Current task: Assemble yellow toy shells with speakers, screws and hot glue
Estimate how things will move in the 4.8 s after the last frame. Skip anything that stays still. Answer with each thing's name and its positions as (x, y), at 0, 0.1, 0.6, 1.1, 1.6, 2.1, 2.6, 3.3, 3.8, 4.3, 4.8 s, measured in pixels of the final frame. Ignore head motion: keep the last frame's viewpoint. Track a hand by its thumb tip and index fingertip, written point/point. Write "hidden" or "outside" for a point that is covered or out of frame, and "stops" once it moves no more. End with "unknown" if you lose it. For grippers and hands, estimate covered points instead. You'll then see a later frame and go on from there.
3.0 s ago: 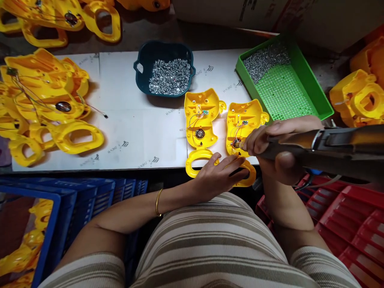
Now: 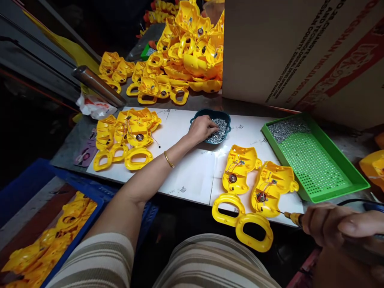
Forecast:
grey electric screwdriver: (351, 242) (353, 244) (367, 237) (343, 236) (340, 233) (337, 233) (321, 194) (328, 197) (346, 189) (345, 227) (346, 229)
left hand: (218, 129)/(218, 128) (217, 126)/(217, 126) (243, 198)/(243, 195) (246, 204)/(246, 199) (247, 205)/(248, 202) (245, 203)/(241, 182) (241, 197)/(229, 166) (241, 197)/(230, 165) (243, 196)/(230, 168) (216, 133)/(220, 126) (219, 132)/(221, 132)
right hand: outside/(343, 235) outside/(344, 233) (377, 257)/(344, 213) unknown

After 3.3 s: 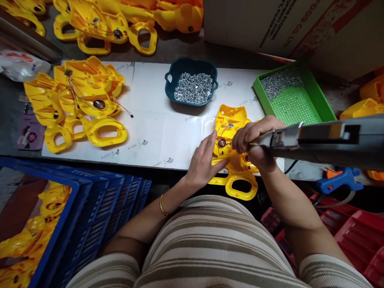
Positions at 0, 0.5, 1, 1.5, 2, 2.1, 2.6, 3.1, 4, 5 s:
grey electric screwdriver: (324, 142) hidden (352, 167) (350, 169) (353, 181) (353, 180) (371, 166) (357, 174) (354, 155) (312, 133)
left hand: (229, 160)/(217, 130) (231, 159)/(218, 132) (199, 94)/(203, 85) (202, 93)/(204, 94) (204, 91)/(205, 92) (201, 87)/(201, 89) (226, 152)/(226, 150) (230, 163)/(231, 162) (224, 157)/(210, 129) (228, 156)/(216, 132)
right hand: (249, 157)/(246, 143) (276, 150)/(257, 129) (336, 178)/(304, 154) (343, 184)/(314, 156) (354, 203)/(320, 169) (344, 199)/(318, 169) (378, 184)/(338, 152) (363, 190)/(334, 161) (304, 168)/(291, 142) (235, 148)/(236, 136)

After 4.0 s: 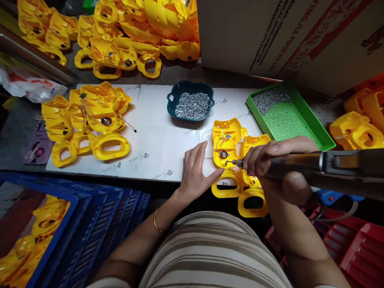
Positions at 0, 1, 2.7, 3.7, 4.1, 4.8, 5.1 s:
grey electric screwdriver: (321, 168) (293, 149) hidden outside stops
yellow toy shell with speaker: (253, 170) (253, 170) (253, 170) (262, 185) (270, 188) (251, 173) (242, 175)
yellow toy shell with speaker: (226, 150) (223, 151) (237, 148) (230, 132) stops
blue hot glue gun: (336, 197) (336, 197) (336, 197) (344, 183) (346, 187) (302, 200) (300, 195)
left hand: (222, 169)/(209, 142) (226, 168)/(214, 145) (225, 190)/(238, 187) (181, 169)/(202, 167) (213, 182)/(227, 166) (232, 173)/(240, 136) (225, 176)/(229, 147)
right hand: (289, 179)/(275, 156) (230, 161)/(231, 149) unknown

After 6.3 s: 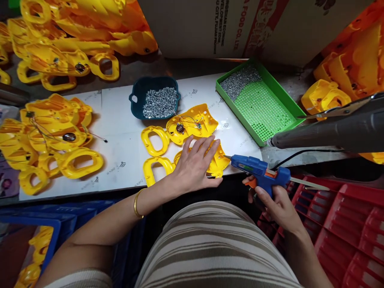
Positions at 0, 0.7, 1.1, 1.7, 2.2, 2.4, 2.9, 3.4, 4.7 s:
blue hot glue gun: (261, 173) (261, 173) (261, 172) (262, 173) (262, 173) (262, 173) (258, 172) (256, 147) (243, 132)
left hand: (220, 178)/(218, 143) (220, 178)/(220, 144) (221, 178)/(219, 143) (221, 178)/(220, 143) (221, 178)/(220, 144) (221, 178)/(219, 144) (220, 177)/(219, 143) (216, 149)/(210, 120) (217, 135)/(212, 101)
right hand: (255, 187)/(248, 193) (255, 189)/(251, 192) (255, 189)/(252, 192) (254, 189)/(259, 201) (255, 189)/(257, 197) (254, 190)/(256, 196) (255, 189)/(254, 196) (245, 163)/(242, 170) (236, 146)/(236, 147)

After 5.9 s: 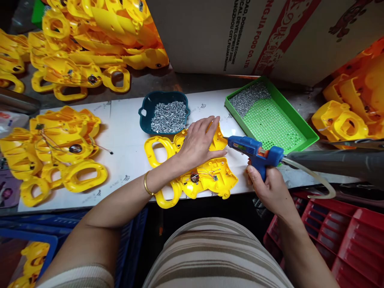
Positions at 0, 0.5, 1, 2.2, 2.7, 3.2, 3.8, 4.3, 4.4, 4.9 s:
blue hot glue gun: (256, 154) (249, 159) outside (332, 172) (329, 180) stops
left hand: (226, 152)/(221, 118) (225, 154)/(221, 118) (224, 146)/(221, 115) (196, 191)/(184, 168) (197, 191)/(186, 170) (196, 191)/(185, 171) (227, 181)/(230, 175) (224, 178)/(226, 174) (224, 179)/(226, 176) (223, 175)/(223, 175)
right hand: (246, 167)/(245, 167) (244, 172)/(241, 175) (363, 264)/(315, 221) (322, 183)/(324, 186) (196, 189)/(193, 186) (226, 181)/(225, 180) (234, 182)/(230, 178) (236, 178)/(233, 175) (235, 179)/(231, 176) (240, 176)/(233, 163)

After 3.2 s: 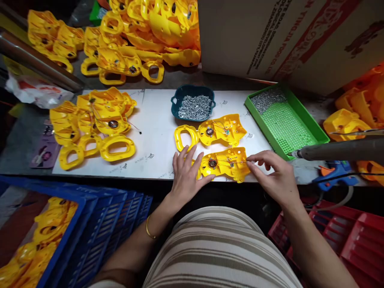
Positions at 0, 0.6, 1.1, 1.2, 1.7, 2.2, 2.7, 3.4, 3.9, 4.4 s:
yellow toy shell with speaker: (217, 164) (216, 165) (219, 163) (218, 163) (217, 165) (216, 165) (214, 174) (212, 175) (214, 168) (210, 166)
left hand: (211, 175)/(204, 155) (245, 165)/(247, 161) (242, 163)/(243, 160) (242, 163)/(243, 162) (241, 160)/(239, 162) (240, 161)/(238, 162) (238, 170)/(237, 171) (242, 170)/(243, 156) (236, 165)/(238, 152) (206, 148)/(208, 146)
right hand: (245, 164)/(243, 163) (252, 165)/(249, 161) (254, 162)/(250, 160) (253, 163)/(249, 161) (257, 162)/(249, 152) (252, 164)/(243, 153) (244, 167)/(235, 162) (241, 167)/(233, 160) (243, 141)/(238, 139) (212, 116)/(209, 118)

